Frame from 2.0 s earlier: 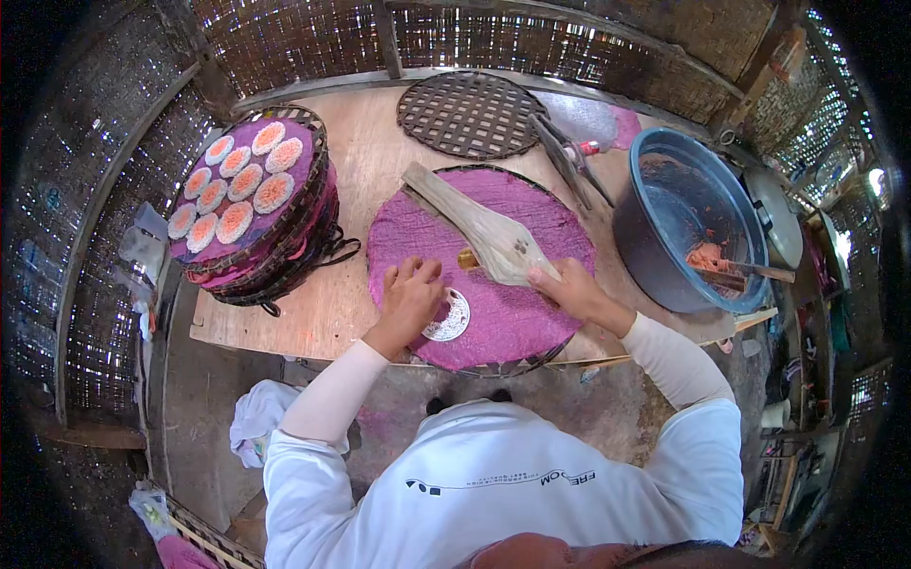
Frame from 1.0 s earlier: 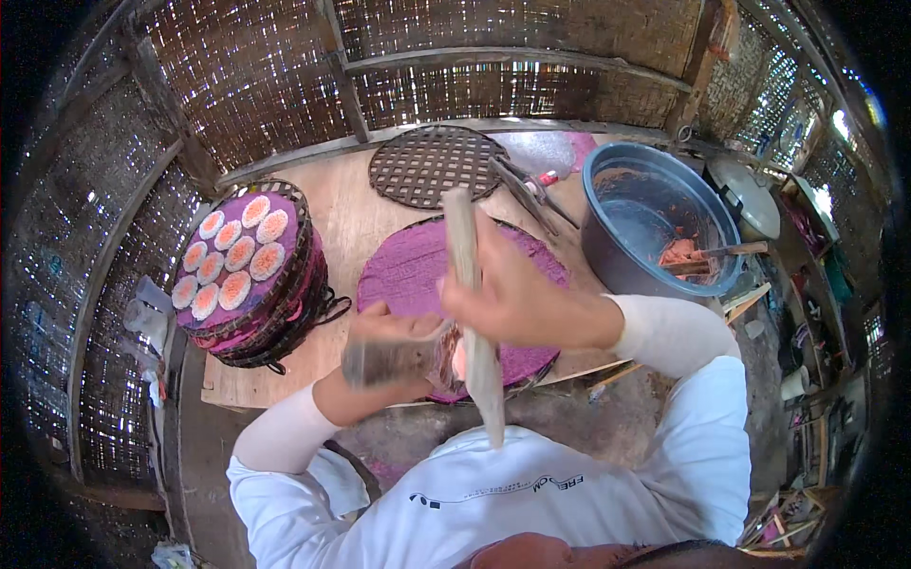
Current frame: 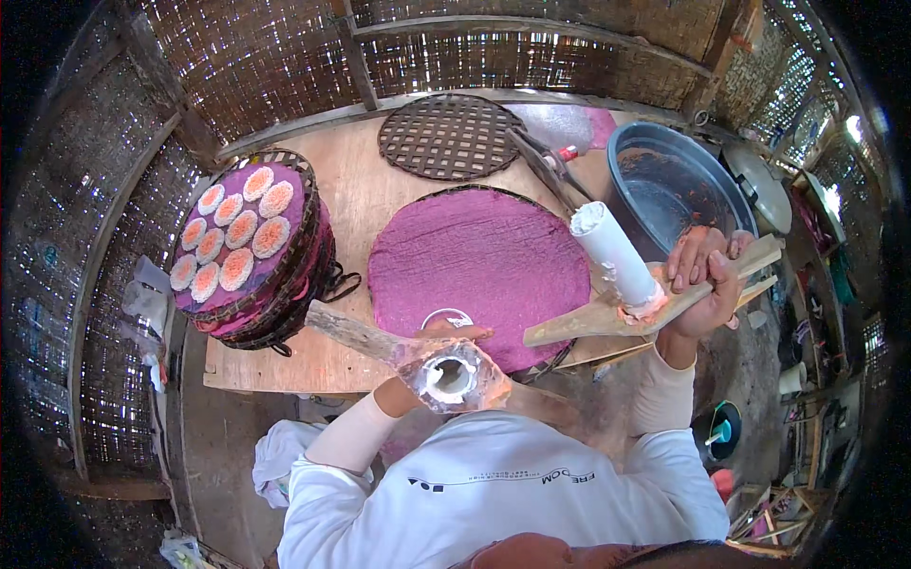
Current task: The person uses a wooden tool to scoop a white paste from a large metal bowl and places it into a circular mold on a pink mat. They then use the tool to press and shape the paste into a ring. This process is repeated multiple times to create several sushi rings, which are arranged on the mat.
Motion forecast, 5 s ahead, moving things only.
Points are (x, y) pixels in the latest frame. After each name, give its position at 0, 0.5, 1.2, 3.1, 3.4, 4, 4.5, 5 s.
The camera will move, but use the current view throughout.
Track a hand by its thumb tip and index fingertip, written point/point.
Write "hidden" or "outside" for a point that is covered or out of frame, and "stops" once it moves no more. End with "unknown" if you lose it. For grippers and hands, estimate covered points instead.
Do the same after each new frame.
wooden press handle with white plunger: (643, 310) (640, 298) (442, 265) (518, 256) (520, 254) (532, 249) (532, 248) (489, 247)
wooden press handle with brass barrel: (450, 376) (463, 373) (374, 354) (506, 313) (509, 312) (528, 309) (526, 303) (480, 301)
thin bamboo stick: hidden hidden hidden (682, 313) (687, 313) (644, 394) (679, 384) (742, 361)
left hand: (475, 362)/(492, 338) (487, 365)/(500, 334) (405, 298)/(383, 289) (521, 269)/(492, 259) (526, 278)/(517, 269) (539, 279)/(534, 264) (540, 279)/(538, 265) (495, 266)/(486, 251)
right hand: (718, 255)/(735, 241) (714, 253)/(727, 247) (610, 292)/(611, 295) (686, 341)/(685, 354) (689, 349)/(690, 356) (638, 378)/(633, 365) (669, 354)/(667, 355) (747, 379)/(742, 352)

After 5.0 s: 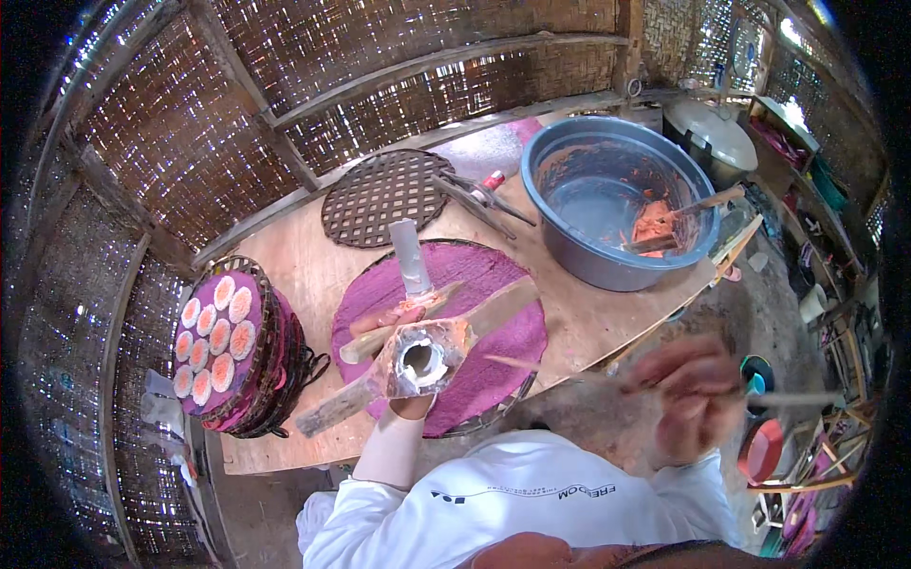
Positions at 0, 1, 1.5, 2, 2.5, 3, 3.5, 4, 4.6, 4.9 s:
wooden press handle with white plunger: (416, 309) (405, 310) (409, 308) (409, 308) (408, 305) (397, 303) (402, 300) (391, 299) (371, 306) (367, 302)
wooden press handle with brass barrel: (420, 360) (419, 361) (418, 360) (418, 361) (417, 360) (408, 347) (417, 344) (413, 347) (385, 367) (376, 357)
thin bamboo stick: (655, 385) (485, 380) (490, 381) (480, 379) (500, 386) (580, 325) (593, 300) (624, 306) (594, 309) (586, 301)
left hand: (426, 324)/(413, 313) (427, 333)/(409, 316) (426, 334)/(405, 315) (428, 332)/(407, 314) (430, 332)/(408, 314) (411, 308)/(402, 295) (415, 310)/(402, 297) (411, 316)/(394, 304) (375, 333)/(363, 323) (370, 324)/(356, 315)
right hand: (665, 405)/(656, 374) (457, 386)/(444, 367) (458, 384)/(447, 364) (458, 384)/(445, 365) (468, 390)/(465, 371) (584, 325)/(568, 328) (598, 300)/(582, 297) (617, 300)/(600, 299) (568, 301)/(564, 293) (609, 230)/(608, 223)

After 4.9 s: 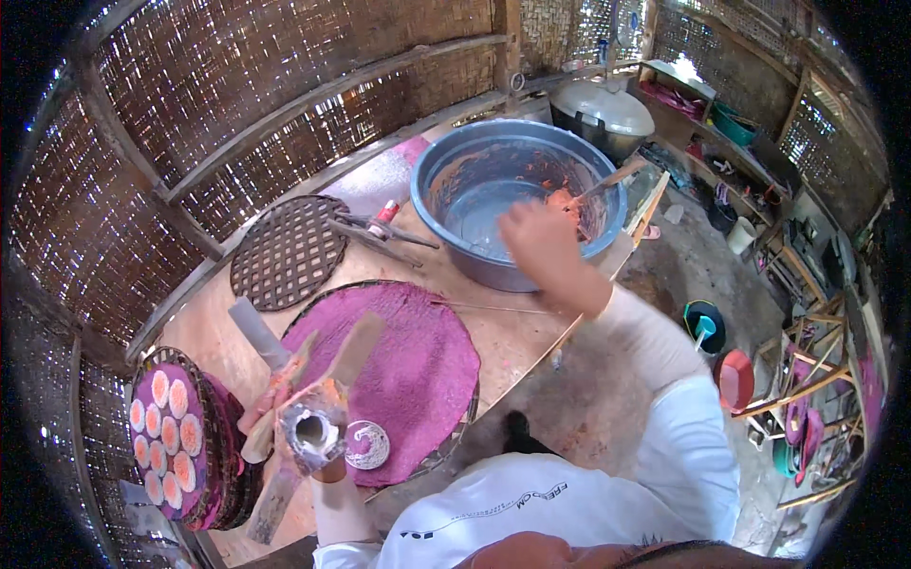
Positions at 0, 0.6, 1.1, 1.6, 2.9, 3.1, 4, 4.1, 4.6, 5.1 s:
wooden press handle with white plunger: (288, 376) (392, 199) (422, 173) (419, 175) (364, 195) (359, 211) (313, 217) (303, 231) (397, 287) (455, 273)
wooden press handle with brass barrel: (313, 428) (433, 258) (470, 214) (477, 217) (414, 215) (410, 232) (328, 229) (278, 261) (286, 287) (286, 373)
wooden spatula with white paste: (571, 228) (584, 207) (584, 204) (574, 221) (521, 182) (516, 217) (524, 222) (566, 205) (580, 223) (580, 223)
left hand: (297, 397)/(281, 391) (413, 226)/(387, 222) (461, 193)/(436, 190) (467, 198)/(437, 195) (420, 206)/(396, 188) (404, 221)/(392, 213) (318, 232)/(316, 216) (256, 256)/(255, 239) (311, 307)/(286, 277) (312, 359)/(290, 353)
right hand: (512, 238)/(509, 231) (564, 236)/(564, 235) (585, 220)/(586, 220) (562, 242)/(567, 242) (516, 200)/(493, 184) (489, 242)/(469, 223) (551, 229)/(547, 223) (570, 210)/(567, 208) (477, 238)/(464, 249) (465, 248)/(429, 269)

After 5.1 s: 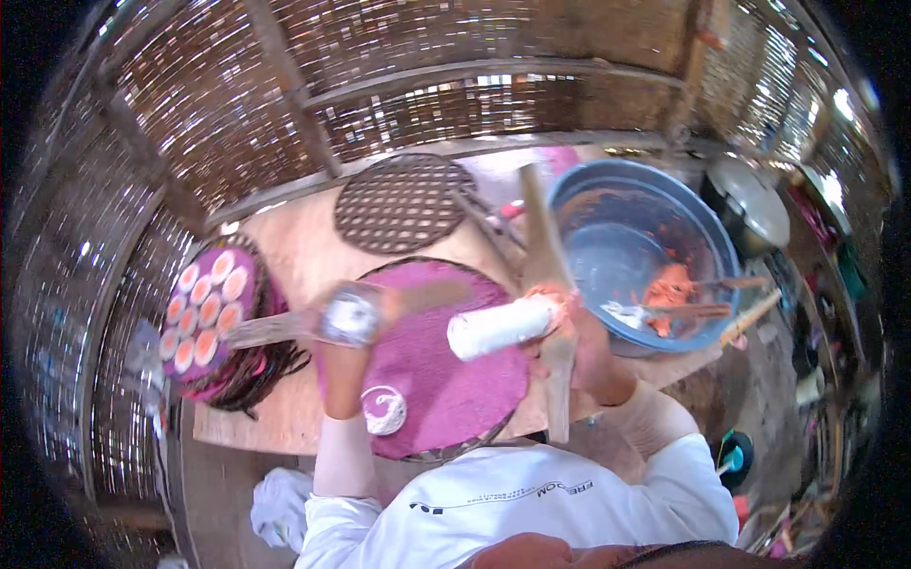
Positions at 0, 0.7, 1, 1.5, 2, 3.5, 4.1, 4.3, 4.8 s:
wooden press handle with white plunger: (549, 309) (396, 378) (397, 326) (383, 365) (363, 375) (288, 371) (286, 377) (300, 367) (429, 359)
wooden press handle with brass barrel: (349, 317) (406, 409) (372, 362) (369, 387) (350, 396) (322, 405) (317, 407) (329, 399) (385, 388)
white ring mold: (382, 410) (382, 410) (382, 410) (382, 410) (382, 410) (380, 411) (388, 401) (435, 398) (422, 410)
left hand: (379, 317)/(361, 302) (425, 420)/(411, 386) (285, 368)/(285, 281) (276, 336)/(289, 341) (264, 347)/(277, 363) (331, 392)/(305, 368) (323, 398)/(300, 376) (341, 393)/(318, 369) (367, 394)/(366, 327)
right hand: (571, 290)/(528, 292) (410, 443)/(403, 357) (423, 362)/(415, 367) (439, 374)/(456, 383) (410, 388)/(441, 389) (405, 433)/(372, 383) (412, 421)/(382, 372) (452, 418)/(433, 367) (466, 410)/(455, 406)

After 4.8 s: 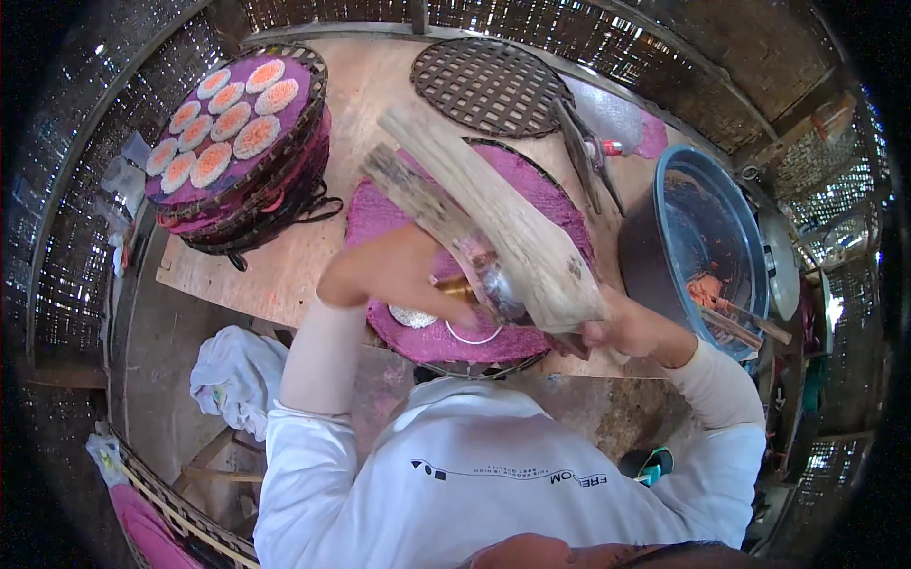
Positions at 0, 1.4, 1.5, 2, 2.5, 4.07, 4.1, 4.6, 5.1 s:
wooden press handle with white plunger: (538, 263) (495, 280) (485, 281) (518, 288) (427, 220) (726, 338) (748, 351) (773, 218) (702, 197)
wooden press handle with brass barrel: (487, 282) (445, 279) (431, 277) (483, 301) (436, 270) (581, 309) (576, 308) (748, 272) (675, 219)
wooden spatula with white paste: (730, 327) (730, 327) (730, 327) (730, 327) (730, 327) (730, 327) (730, 327) (730, 327) (747, 313)
white ring mold: (474, 317) (474, 317) (474, 317) (474, 317) (474, 315) hidden hidden (537, 313) (537, 313)
left hand: (486, 287)/(504, 197) (364, 190)/(373, 223) (353, 189)/(359, 224) (370, 194)/(407, 195) (461, 263)/(443, 222) (573, 331)/(597, 299) (569, 334)/(588, 302) (766, 269)/(763, 235) (691, 199)/(687, 182)
right hand: (574, 340)/(540, 327) (523, 296)/(558, 319) (509, 300)/(546, 322) (545, 301)/(574, 327) (484, 345)/(482, 284) (714, 329)/(746, 289) (730, 340)/(765, 309) (785, 230)/(766, 220) (708, 310)/(707, 312)

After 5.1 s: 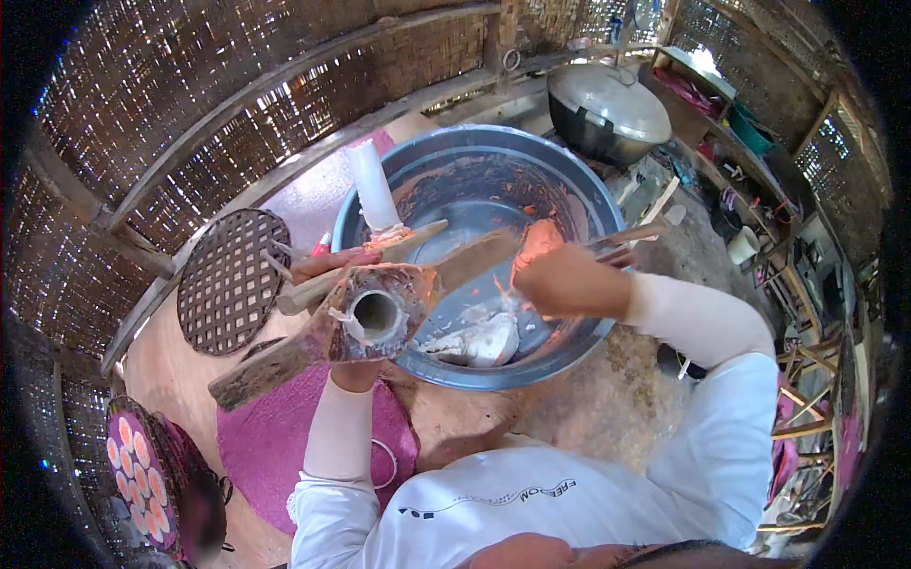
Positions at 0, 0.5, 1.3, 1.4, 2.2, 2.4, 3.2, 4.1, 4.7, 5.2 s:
wooden press handle with white plunger: (387, 246) (384, 242) (385, 242) (382, 236) (436, 210) (416, 192) hidden (206, 275) (209, 274) (209, 318)
wooden press handle with brass barrel: (374, 313) (384, 311) (392, 292) (391, 277) (479, 266) (458, 240) (364, 197) (198, 429) (191, 423) (152, 444)
wooden spatula with white paste: (576, 277) (574, 294) (553, 307) (571, 306) (611, 334) (621, 347) (524, 328) (538, 315) stops
left hand: (367, 276)/(359, 252) (367, 258)/(359, 251) (398, 269)/(380, 248) (411, 265)/(383, 244) (485, 266)/(481, 237) (472, 237)/(453, 219) (374, 205)/(345, 176) (200, 377)/(154, 373) (192, 392)/(151, 367) (156, 426)/(125, 397)
right hand: (539, 299)/(545, 295) (554, 307)/(562, 310) (513, 327)/(521, 326) (540, 325)/(547, 323) (554, 322)/(551, 305) (596, 343)/(593, 318) (543, 351)/(535, 334) (469, 316)/(462, 313) (475, 321)/(471, 319) (475, 291)/(462, 289)

